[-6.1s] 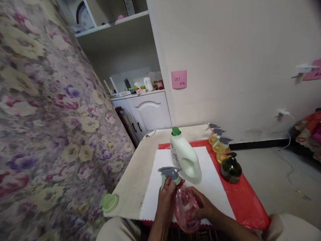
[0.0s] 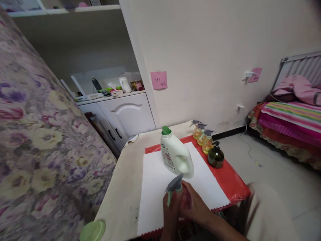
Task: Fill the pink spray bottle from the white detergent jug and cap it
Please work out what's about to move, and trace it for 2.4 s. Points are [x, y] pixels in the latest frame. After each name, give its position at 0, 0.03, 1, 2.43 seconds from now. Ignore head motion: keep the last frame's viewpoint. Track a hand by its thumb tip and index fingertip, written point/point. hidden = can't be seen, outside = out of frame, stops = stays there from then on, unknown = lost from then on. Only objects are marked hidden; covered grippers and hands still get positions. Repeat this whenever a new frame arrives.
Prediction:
pink spray bottle: [182, 197] [182, 197] [182, 197] [228, 168]
right hand: [180, 211]/[180, 182] [179, 210]/[179, 182] [181, 212]/[180, 184] [224, 172]/[231, 160]

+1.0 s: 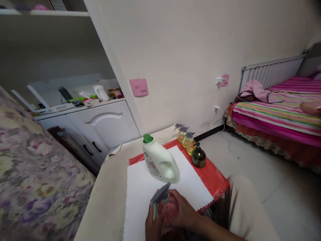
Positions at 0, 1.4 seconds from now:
pink spray bottle: [168, 208] [210, 168]
right hand: [168, 225]/[165, 194] [207, 173]/[212, 159]

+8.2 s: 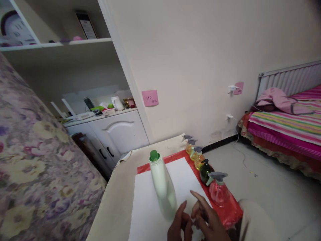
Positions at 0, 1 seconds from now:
right hand: [195, 213]/[191, 193] [205, 189]/[208, 162]

